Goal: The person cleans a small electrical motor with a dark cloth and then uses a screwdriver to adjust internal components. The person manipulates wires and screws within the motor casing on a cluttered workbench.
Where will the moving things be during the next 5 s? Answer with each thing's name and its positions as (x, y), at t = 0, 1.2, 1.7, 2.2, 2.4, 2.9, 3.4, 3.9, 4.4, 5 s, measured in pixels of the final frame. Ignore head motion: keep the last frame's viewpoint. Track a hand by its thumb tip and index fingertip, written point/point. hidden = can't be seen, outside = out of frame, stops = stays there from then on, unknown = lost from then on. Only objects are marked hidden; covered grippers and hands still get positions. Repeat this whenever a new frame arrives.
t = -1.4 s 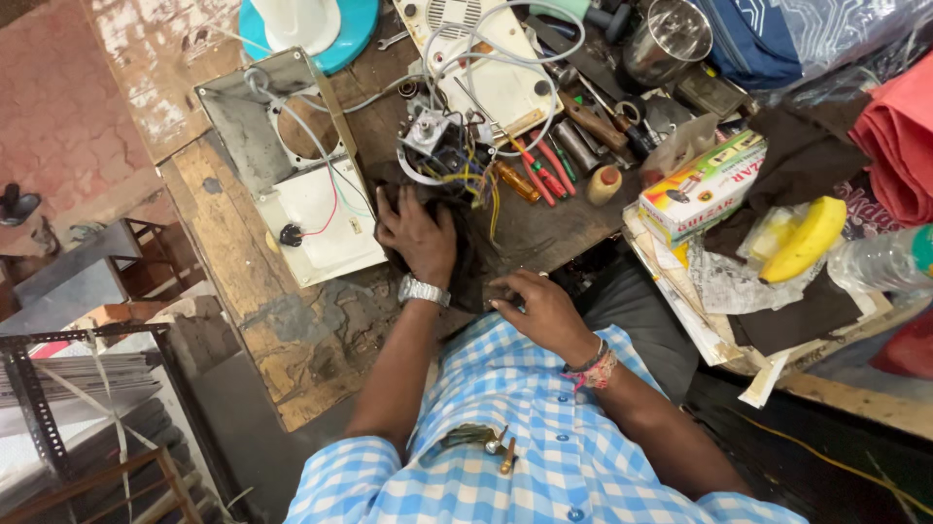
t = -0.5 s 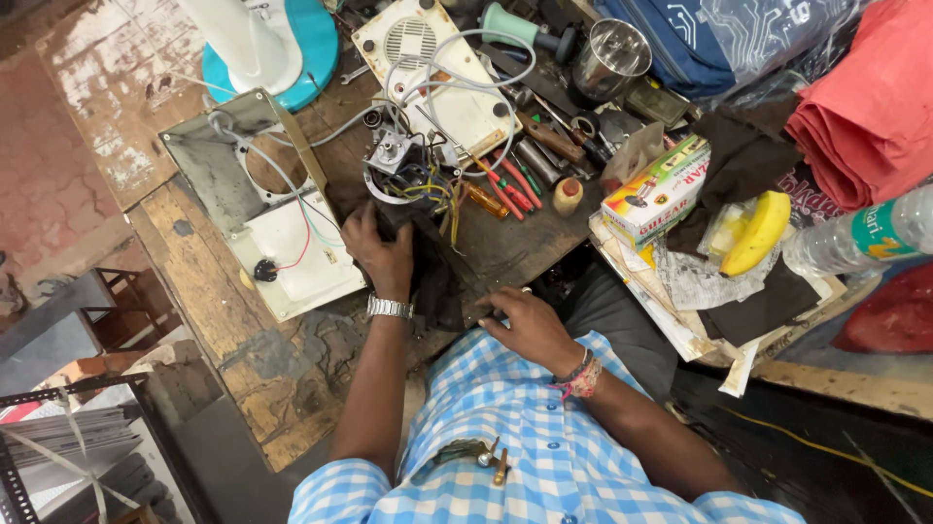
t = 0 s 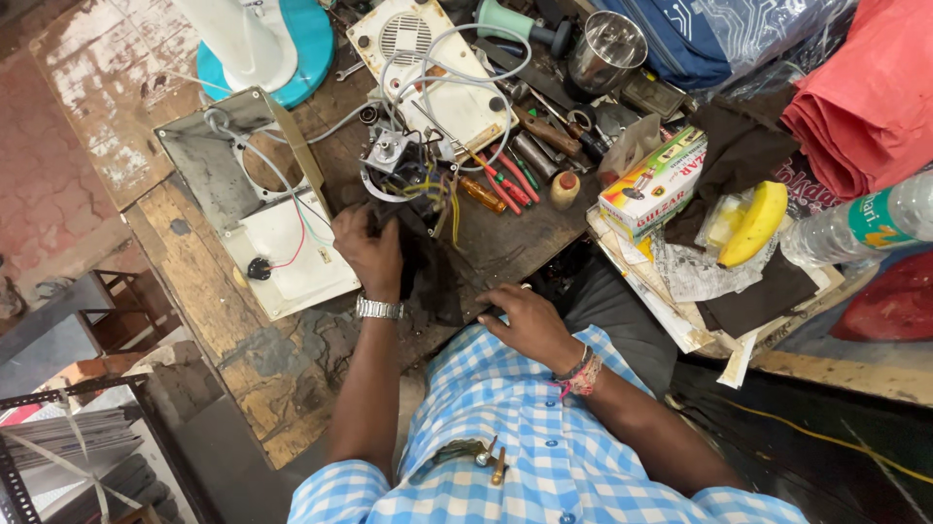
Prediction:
dark brown cloth: (423, 262) (429, 263) (424, 260) (424, 263) (423, 258) (418, 259) (370, 229) (397, 234) (428, 231) (423, 237)
small electric motor with wires: (398, 163) (398, 163) (398, 163) (398, 163) (398, 163) (398, 163) (398, 163) (406, 169) (418, 175) (409, 176)
left hand: (393, 219)/(375, 205) (410, 228)/(372, 205) (396, 217)/(366, 197) (402, 225)/(374, 206) (386, 219)/(364, 196) (400, 230)/(370, 200) (314, 203)/(295, 181) (392, 211)/(382, 169) (439, 220)/(376, 198) (428, 227)/(380, 197)

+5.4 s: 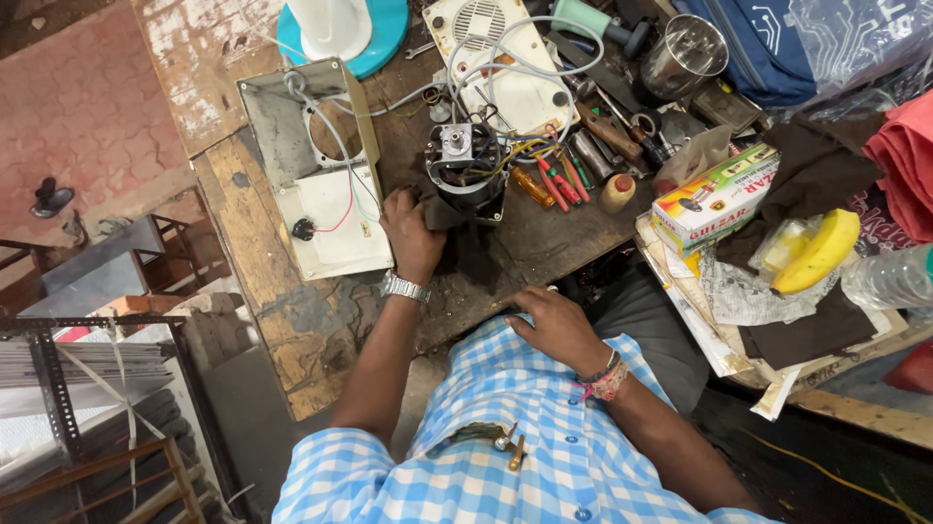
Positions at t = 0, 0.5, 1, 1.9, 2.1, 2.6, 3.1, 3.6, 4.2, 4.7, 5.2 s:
dark brown cloth: (461, 233) (456, 227) (451, 226) (445, 226) (434, 211) (438, 220) (441, 212) (495, 209) (487, 216) (483, 220) (474, 222)
left hand: (439, 222)/(429, 203) (438, 209)/(407, 186) (433, 209)/(422, 197) (436, 209)/(440, 168) (432, 196)/(434, 165) (437, 198)/(420, 164) (474, 266)/(457, 242) (494, 231)/(486, 233) (479, 236)/(474, 242) (483, 252)/(470, 252) (449, 237)/(438, 202)

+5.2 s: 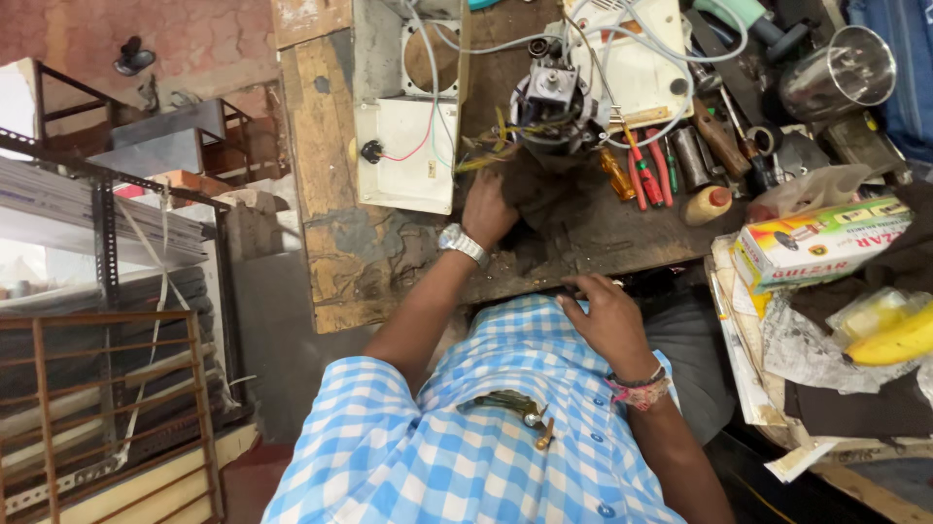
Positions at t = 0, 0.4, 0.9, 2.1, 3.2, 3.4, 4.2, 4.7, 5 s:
dark brown cloth: (542, 189) (511, 172) (512, 135) (533, 132) (533, 142) (519, 147) (564, 137) (569, 145) (540, 161)
small electric motor with wires: (553, 106) (537, 84) (540, 78) stops
left hand: (512, 198)/(511, 159) (484, 158)/(482, 143) (556, 143)/(530, 124) (545, 146)/(524, 129) (541, 158)/(513, 133) (514, 167)/(490, 138) (550, 145)/(549, 150) (545, 149)/(548, 148) (518, 159)/(514, 152)

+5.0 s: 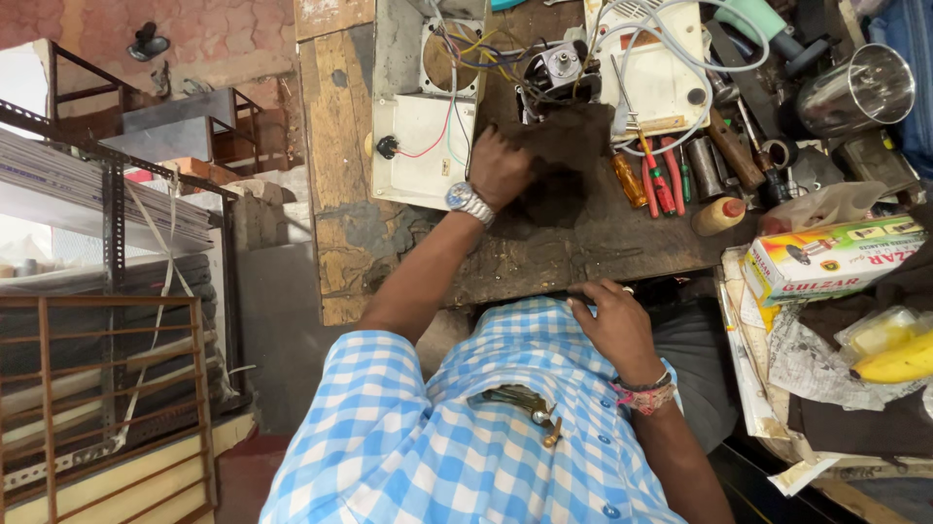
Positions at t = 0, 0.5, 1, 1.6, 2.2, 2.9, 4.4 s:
dark brown cloth: (557, 163) (489, 156) (524, 145) (537, 175) (536, 163) (539, 149) (492, 189)
left hand: (534, 159)/(531, 152) (467, 171)/(461, 163) (550, 155)/(522, 144) (542, 150)/(527, 106) (540, 150)/(527, 108) (546, 154)/(528, 134) (471, 196)/(453, 163)

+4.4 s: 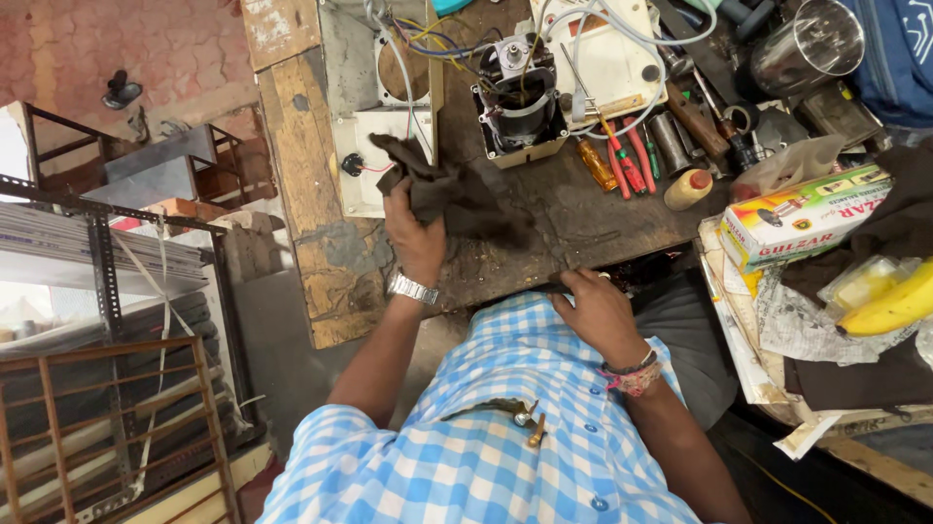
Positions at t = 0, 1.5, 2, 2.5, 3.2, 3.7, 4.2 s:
dark brown cloth: (459, 196) (490, 171) (510, 184) (485, 175) (529, 202) (397, 207) (401, 196)
left hand: (439, 206)/(416, 176) (557, 158)/(559, 125) (499, 190)/(508, 159) (553, 171)/(557, 136) (548, 156)/(554, 139) (370, 204)/(373, 181) (481, 194)/(474, 154)

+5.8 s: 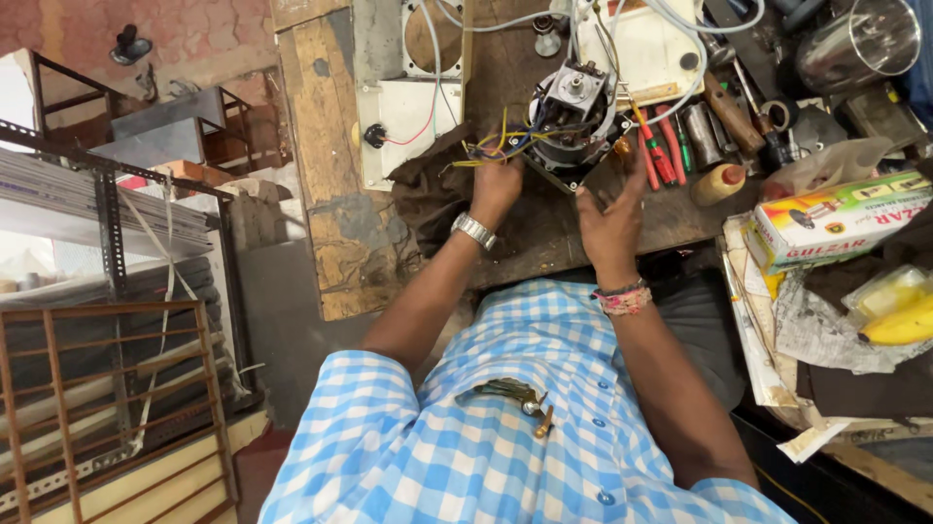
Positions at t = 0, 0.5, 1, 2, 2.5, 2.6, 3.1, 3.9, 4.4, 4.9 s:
dark brown cloth: (429, 196) (429, 196) (429, 196) (452, 178) (510, 257) (537, 237) (553, 202) stops
small electric motor with wires: (571, 119) (585, 128) (583, 124) (575, 125) (575, 125) (575, 125) (577, 105) (583, 94) stops
left hand: (517, 153)/(512, 133) (541, 222)/(522, 166) (518, 153)/(520, 102) (430, 161)/(414, 144) (527, 238)/(538, 224) (530, 206)/(531, 177) (568, 148)/(545, 62) (568, 149)/(557, 52) (580, 146)/(554, 57) (579, 144)/(554, 60)
right hand: (582, 192)/(642, 150) (629, 182)/(670, 130) (598, 211)/(643, 166) (577, 229)/(573, 204) (541, 250)/(544, 225) (568, 226)/(579, 222) (608, 147)/(617, 131) (609, 136)/(626, 128) (605, 150)/(624, 123) (580, 159)/(614, 151)

